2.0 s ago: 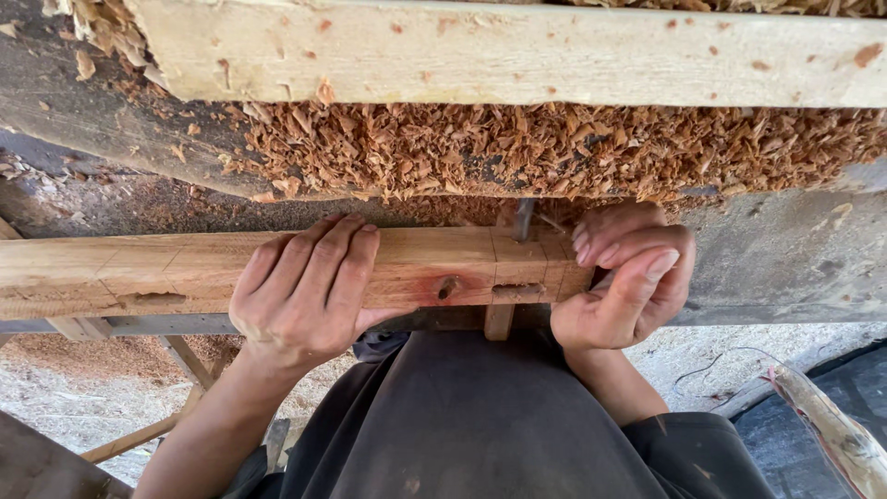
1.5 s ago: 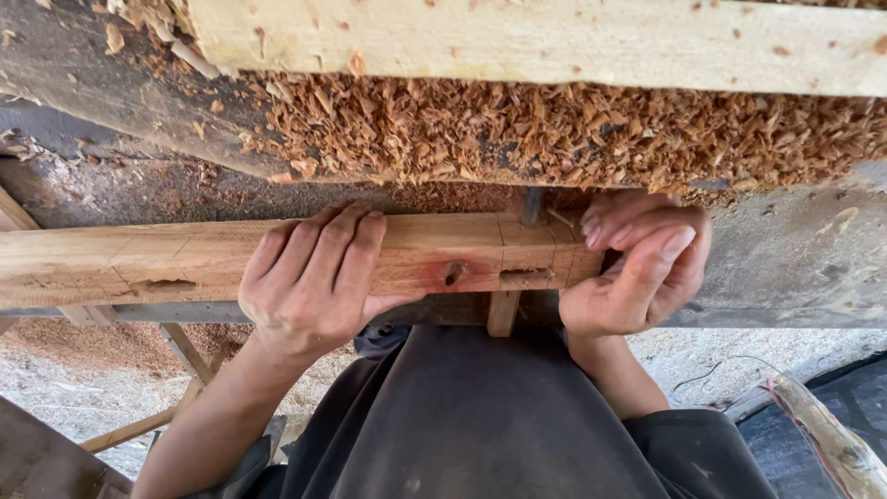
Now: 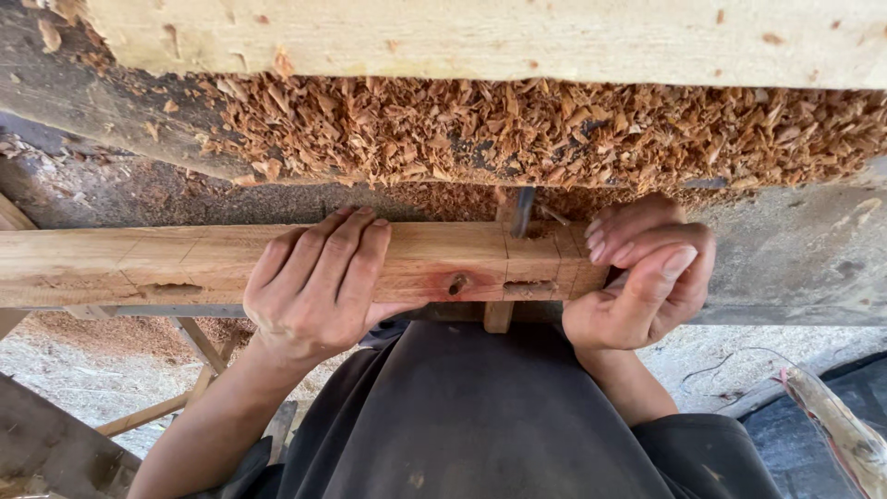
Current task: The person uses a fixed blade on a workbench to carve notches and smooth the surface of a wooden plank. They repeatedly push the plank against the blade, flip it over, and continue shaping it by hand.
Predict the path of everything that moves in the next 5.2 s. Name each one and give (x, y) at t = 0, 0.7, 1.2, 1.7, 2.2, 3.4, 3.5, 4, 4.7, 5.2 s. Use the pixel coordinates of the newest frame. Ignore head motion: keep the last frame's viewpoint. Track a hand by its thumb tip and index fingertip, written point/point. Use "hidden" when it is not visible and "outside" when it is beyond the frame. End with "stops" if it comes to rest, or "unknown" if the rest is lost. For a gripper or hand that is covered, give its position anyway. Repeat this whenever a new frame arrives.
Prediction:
long wooden plank with slots: (180, 265) (176, 260) (173, 265) (167, 283) (184, 285) (189, 283) (189, 280) (188, 279) (180, 273) (190, 320)
left hand: (426, 284)/(371, 219) (425, 274)/(365, 213) (429, 277)/(361, 213) (447, 278)/(372, 209) (423, 293)/(371, 232) (434, 287)/(371, 227) (435, 287)/(372, 227) (434, 281)/(370, 221) (439, 293)/(369, 220) (440, 289)/(374, 222)
right hand: (685, 252)/(632, 250) (690, 243)/(635, 242) (689, 235)/(636, 235) (689, 238)/(635, 240) (690, 257)/(635, 255) (694, 248)/(643, 248) (697, 245)/(648, 242) (706, 238)/(655, 238) (711, 235)/(653, 235) (713, 227)/(649, 234)

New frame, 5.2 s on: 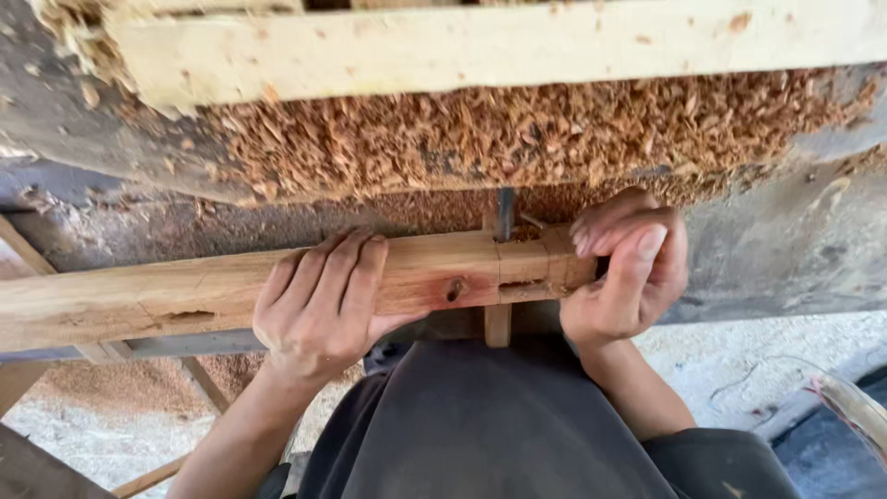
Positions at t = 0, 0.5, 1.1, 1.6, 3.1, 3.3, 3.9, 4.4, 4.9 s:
long wooden plank with slots: (191, 295) (170, 250) (164, 249) (150, 302) (163, 369) (210, 381) (434, 300) (480, 281) (475, 263)
left hand: (430, 272)/(366, 211) (432, 266)/(368, 194) (422, 261)/(354, 196) (396, 263)/(360, 249) (454, 354)/(386, 299) (478, 369)/(424, 318) (328, 333)/(249, 260) (323, 289)/(295, 297) (360, 286)/(316, 233)
right hand: (677, 194)/(623, 209) (667, 203)/(619, 211) (666, 195)/(620, 204) (686, 169)/(670, 152) (662, 252)/(647, 251) (655, 288)/(650, 281) (811, 325)/(809, 318) (569, 296)/(614, 263) (556, 281)/(604, 231)

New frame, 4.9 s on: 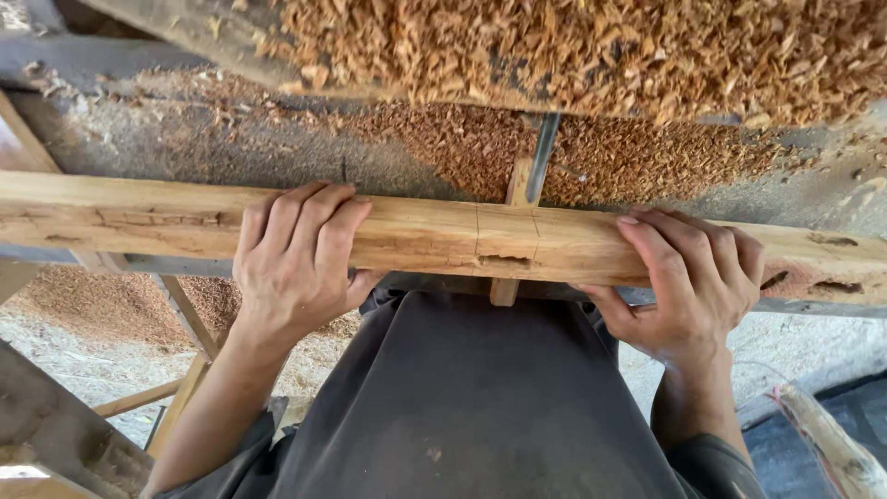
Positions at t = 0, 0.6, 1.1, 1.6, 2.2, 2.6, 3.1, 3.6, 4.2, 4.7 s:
long wooden plank with slots: (504, 241) (502, 230) (502, 319) (524, 251) (523, 221) (523, 207) (525, 204) (527, 198) (521, 211) (531, 215)
left hand: (389, 254)/(359, 196) (362, 228)/(348, 187) (404, 267)/(403, 244) (357, 249)/(358, 215) (392, 200)/(368, 153) (380, 202)/(366, 155) (366, 191)/(365, 151) (360, 188)/(365, 144) (407, 210)/(372, 172) (385, 215)/(375, 171)

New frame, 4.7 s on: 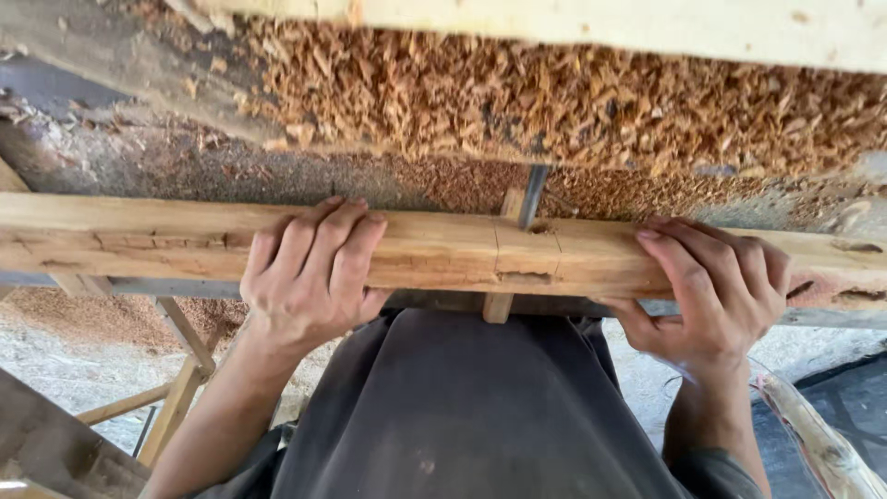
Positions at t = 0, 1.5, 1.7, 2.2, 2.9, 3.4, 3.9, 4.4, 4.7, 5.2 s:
long wooden plank with slots: (524, 255) (517, 230) (526, 237) (530, 237) (531, 251) (535, 254) (538, 240) (533, 253) (540, 263) (545, 254)
left hand: (380, 260)/(369, 218) (388, 249)/(365, 201) (388, 245)/(364, 203) (379, 244)/(368, 202) (377, 251)/(375, 211) (372, 247)/(375, 208) (376, 245)/(375, 201) (400, 239)/(382, 196) (392, 263)/(382, 223) (383, 255)/(386, 214)
right hand: (609, 275)/(653, 240) (605, 258)/(652, 209) (614, 260)/(666, 207) (612, 266)/(665, 208) (616, 272)/(662, 237) (630, 277)/(667, 240) (625, 272)/(677, 223) (622, 265)/(676, 211) (632, 280)/(674, 240) (636, 278)/(677, 238)

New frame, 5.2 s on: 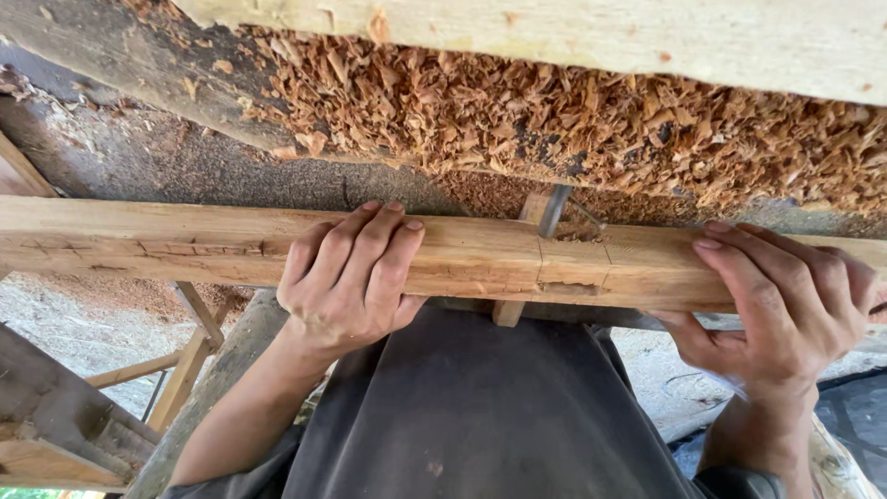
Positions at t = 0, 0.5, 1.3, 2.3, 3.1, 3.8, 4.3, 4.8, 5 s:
long wooden plank with slots: (570, 265) (571, 264) (573, 256) (560, 244) (576, 238) (571, 251) (562, 317) (553, 293) (713, 368)
left hand: (402, 262)/(407, 221) (402, 255)/(408, 216) (408, 257)/(399, 210) (411, 238)/(397, 198) (416, 228)/(395, 190) (410, 257)/(403, 220) (450, 343)/(393, 290) (442, 346)/(394, 281) (383, 340)/(329, 260)
right hand: (661, 290)/(708, 252) (665, 287)/(709, 248) (661, 281)/(715, 242) (657, 276)/(699, 243) (652, 262)/(707, 231) (645, 281)/(718, 238) (644, 328)/(725, 269) (646, 314)/(719, 257) (778, 353)/(851, 327)

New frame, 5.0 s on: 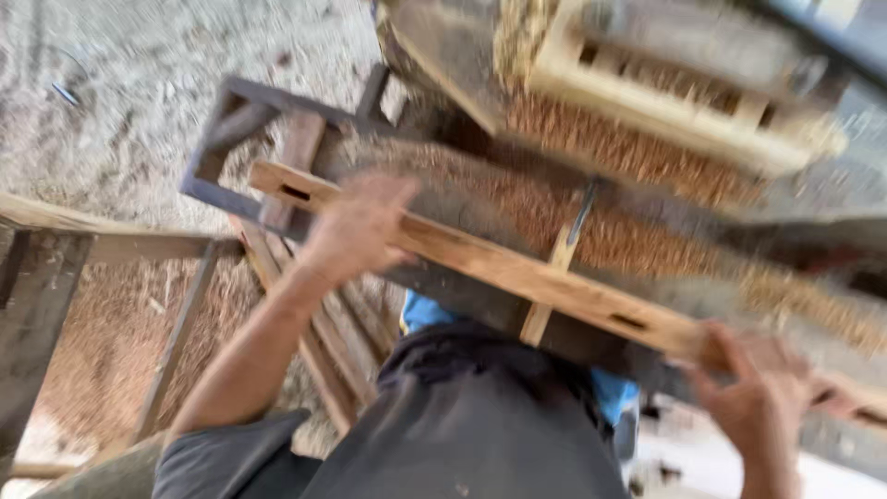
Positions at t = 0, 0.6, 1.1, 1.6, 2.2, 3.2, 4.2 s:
long wooden plank with slots: (621, 313) (685, 270) (589, 254) (573, 219) (569, 205) (569, 197) (568, 208)
left hand: (410, 255)/(408, 182) (389, 211)/(393, 168) (403, 221)/(380, 142) (448, 204)/(466, 158) (465, 189)/(486, 157) (467, 178)/(485, 149) (471, 192)/(487, 164)
right hand: (679, 350)/(713, 316) (666, 312)/(716, 286) (591, 268)/(602, 249) (568, 261)/(598, 225) (578, 229)/(584, 210) (579, 222)/(588, 198) (586, 232)/(588, 213)

